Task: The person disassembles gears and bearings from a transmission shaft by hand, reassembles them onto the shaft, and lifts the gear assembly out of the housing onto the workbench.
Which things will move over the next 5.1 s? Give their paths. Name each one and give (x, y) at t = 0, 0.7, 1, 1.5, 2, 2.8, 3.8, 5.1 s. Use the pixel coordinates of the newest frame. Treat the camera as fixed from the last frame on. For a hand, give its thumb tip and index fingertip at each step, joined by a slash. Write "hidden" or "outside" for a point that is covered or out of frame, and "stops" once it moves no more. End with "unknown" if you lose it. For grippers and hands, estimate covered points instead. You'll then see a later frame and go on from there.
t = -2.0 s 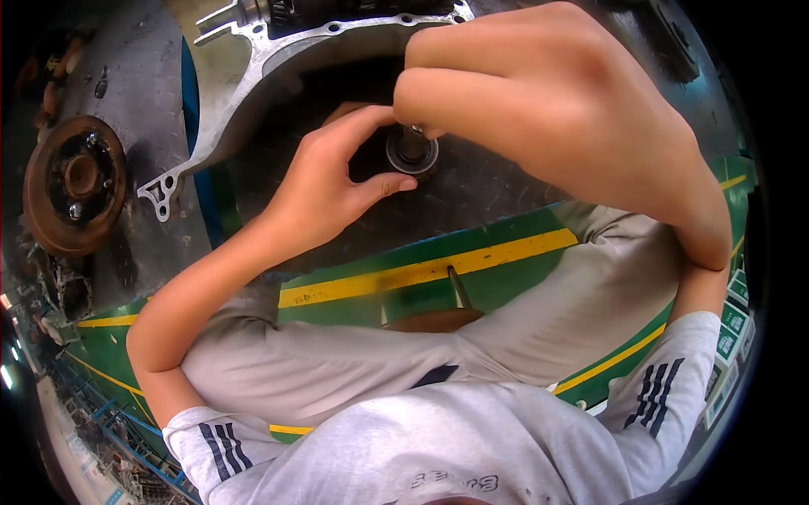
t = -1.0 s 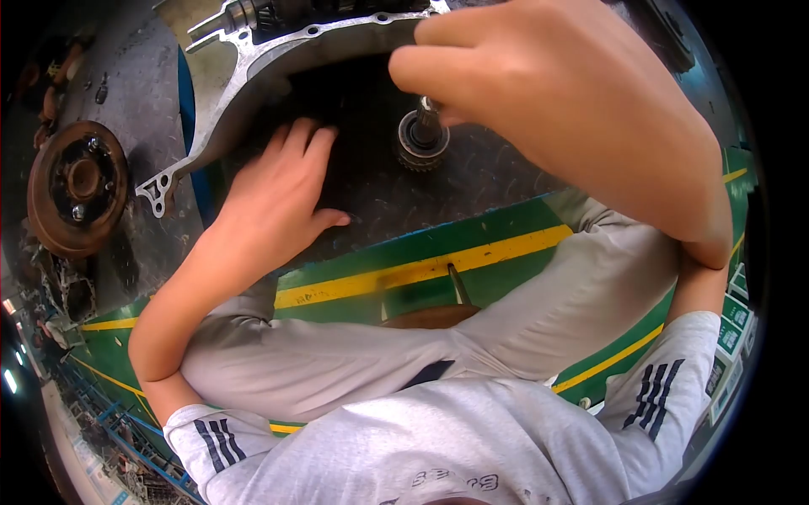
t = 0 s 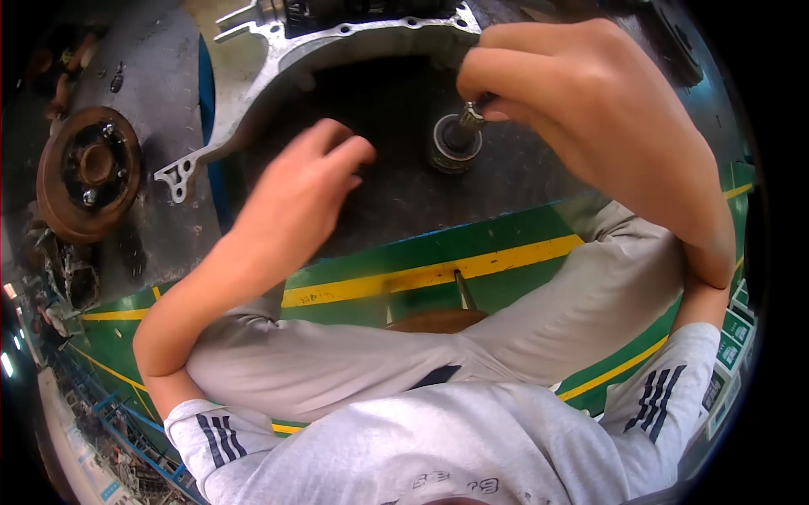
short input shaft with gear and bearing: (459, 135) (459, 114) stops
long main shaft with stacked gears: (360, 9) (360, 9) (360, 9) outside outside outside outside outside
small needle roller bearing: (339, 181) (384, 144) (227, 58) (278, 0) outside (307, 11) hidden hidden
left hand: (348, 178)/(362, 158) (370, 160)/(379, 128) (237, 76)/(230, 40) (270, 0)/outside (290, 2)/outside (293, 118)/(298, 64) (261, 109)/(242, 40) (255, 117)/(243, 41)
right hand: (504, 103)/(508, 88) (455, 74)/(508, 75) (456, 61)/(519, 57) (533, 8)/outside (504, 12)/outside (507, 7)/outside (508, 7)/outside (514, 22)/(507, 8)

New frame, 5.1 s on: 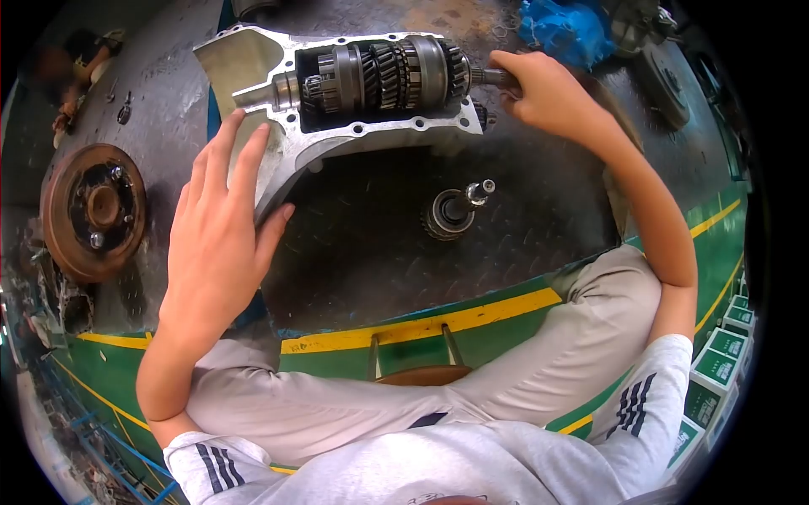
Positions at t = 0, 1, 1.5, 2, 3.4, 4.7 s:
long main shaft with stacked gears: (392, 76) (391, 76) (391, 78) (394, 77) (367, 72) (387, 75)
left hand: (272, 205)/(264, 132) (332, 108)/(337, 41) (314, 115)/(318, 49) (321, 104)/(326, 41) (316, 108)/(313, 54) (311, 104)/(325, 41)
right hand: (511, 105)/(507, 90) (503, 83)/(510, 76) (504, 82)/(510, 73) (503, 83)/(508, 73) (382, 94)/(343, 31) (499, 88)/(489, 82)

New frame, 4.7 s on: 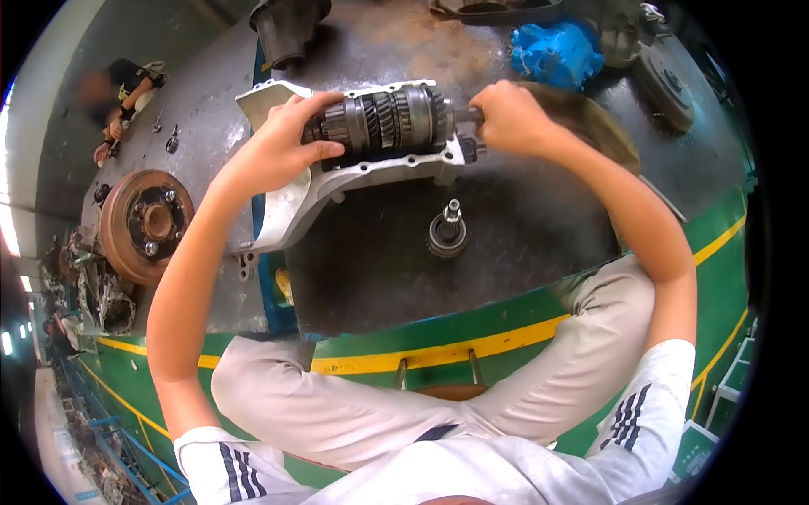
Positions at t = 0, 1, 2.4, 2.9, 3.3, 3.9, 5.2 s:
long main shaft with stacked gears: (389, 121) (437, 341) (507, 293) (505, 331) (509, 367) (520, 367) (517, 363)
left hand: (330, 149)/(337, 97) (409, 411)/(326, 244) (557, 409)/(544, 211) (523, 463)/(557, 264) (522, 459)/(580, 258) (525, 458)/(560, 248) (524, 430)/(536, 247)
right hand: (488, 121)/(480, 117) (497, 380)/(490, 346) (477, 335)/(480, 295) (477, 351)/(476, 307) (478, 355)/(478, 308) (480, 348)/(481, 306) (480, 353)/(485, 309)

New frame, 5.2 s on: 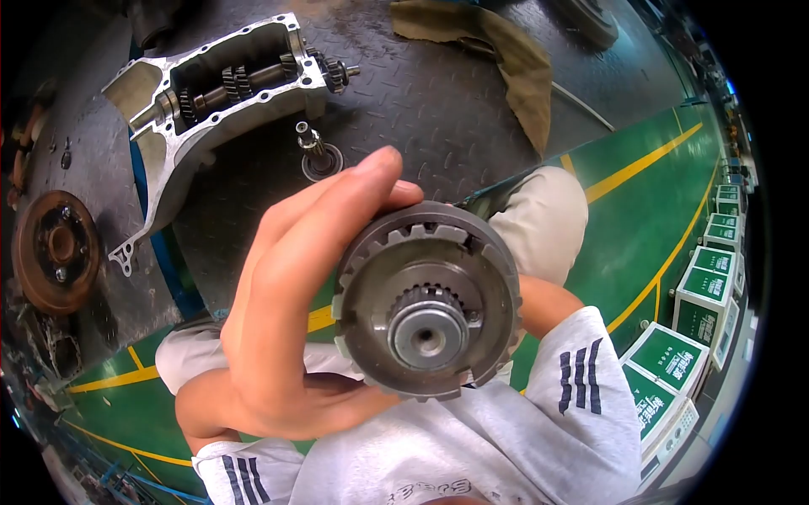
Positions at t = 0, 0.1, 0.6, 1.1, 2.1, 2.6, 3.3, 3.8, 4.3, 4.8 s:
long main shaft with stacked gears: (427, 300) (427, 297) (431, 309) (399, 317) (331, 164) (231, 55) (146, 23) (181, 25) (216, 51) (237, 61)
left hand: (450, 386)/(363, 137) (448, 387)/(366, 146) (436, 445)/(413, 185) (441, 398)/(433, 194) (276, 276)/(156, 69) (154, 100)/(143, 82) (143, 86)/(164, 65) (148, 79)/(165, 66) (150, 88)/(164, 75) (177, 87)/(181, 79)
right hand: (393, 292)/(386, 242) (390, 288)/(385, 240) (392, 294)/(380, 244) (386, 301)/(374, 248) (390, 221)/(375, 184) (342, 48)/(347, 25) unknown

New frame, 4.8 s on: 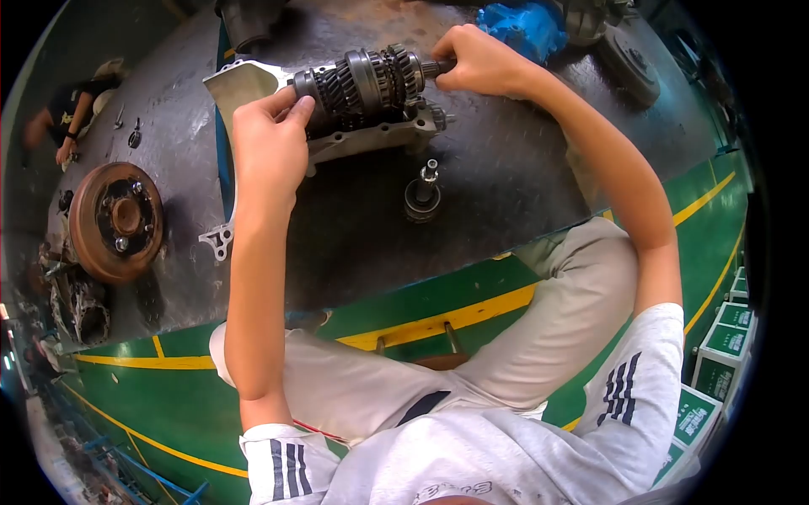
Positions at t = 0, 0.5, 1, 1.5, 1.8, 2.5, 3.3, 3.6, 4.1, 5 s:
short input shaft with gear and bearing: (425, 193) (425, 193) (425, 193) (425, 193) (425, 193) (425, 193) (425, 193) (408, 152) (392, 183) (254, 110)
left hand: (308, 98)/(307, 92) (313, 98)/(313, 101) (292, 104)/(301, 102) (493, 443)/(537, 398) outside (361, 438)/(395, 430) (377, 170)/(385, 113) (407, 198)/(419, 164) (419, 207)/(424, 162) (290, 116)/(273, 88)
right hand: (442, 79)/(445, 67) (444, 91)/(446, 79) (443, 94)/(441, 84) (446, 96)/(438, 80) (454, 95)/(452, 82) (472, 99)/(471, 90) (459, 94)/(458, 80) (458, 91)/(453, 74) (454, 90)/(446, 70) (447, 91)/(445, 80)

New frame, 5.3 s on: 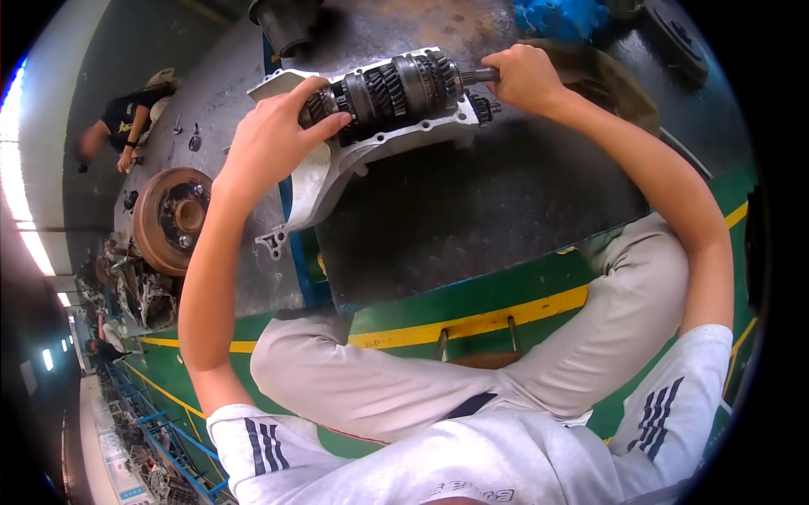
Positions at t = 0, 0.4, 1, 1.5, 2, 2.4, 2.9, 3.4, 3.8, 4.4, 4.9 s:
short input shaft with gear and bearing: (312, 109) (315, 107) (316, 112) (290, 96) (305, 144) (401, 272) (415, 297) (471, 283) (448, 233) (445, 247) (469, 263)
long main shaft with stacked gears: (401, 87) (398, 88) (398, 88) (404, 80) (439, 91) (519, 233) (509, 285) (555, 247) (572, 210) (555, 255) (563, 249)
left hand: (344, 119)/(322, 88) (345, 123)/(329, 84) (348, 126)/(326, 90) (319, 110)/(308, 67) (349, 167)/(324, 102) (413, 294)/(397, 232) (419, 322)/(425, 270) (476, 315)/(473, 252) (467, 276)/(455, 211) (452, 288)/(452, 222) (472, 308)/(471, 225)
right hand: (491, 81)/(488, 71) (491, 80)/(487, 70) (494, 78)/(484, 65) (486, 84)/(479, 72) (524, 79)/(519, 60) (600, 214)/(598, 197) (580, 283)/(581, 266) (662, 212)/(658, 188) (679, 216)/(697, 194) (644, 274)/(656, 268) (680, 228)/(695, 210)

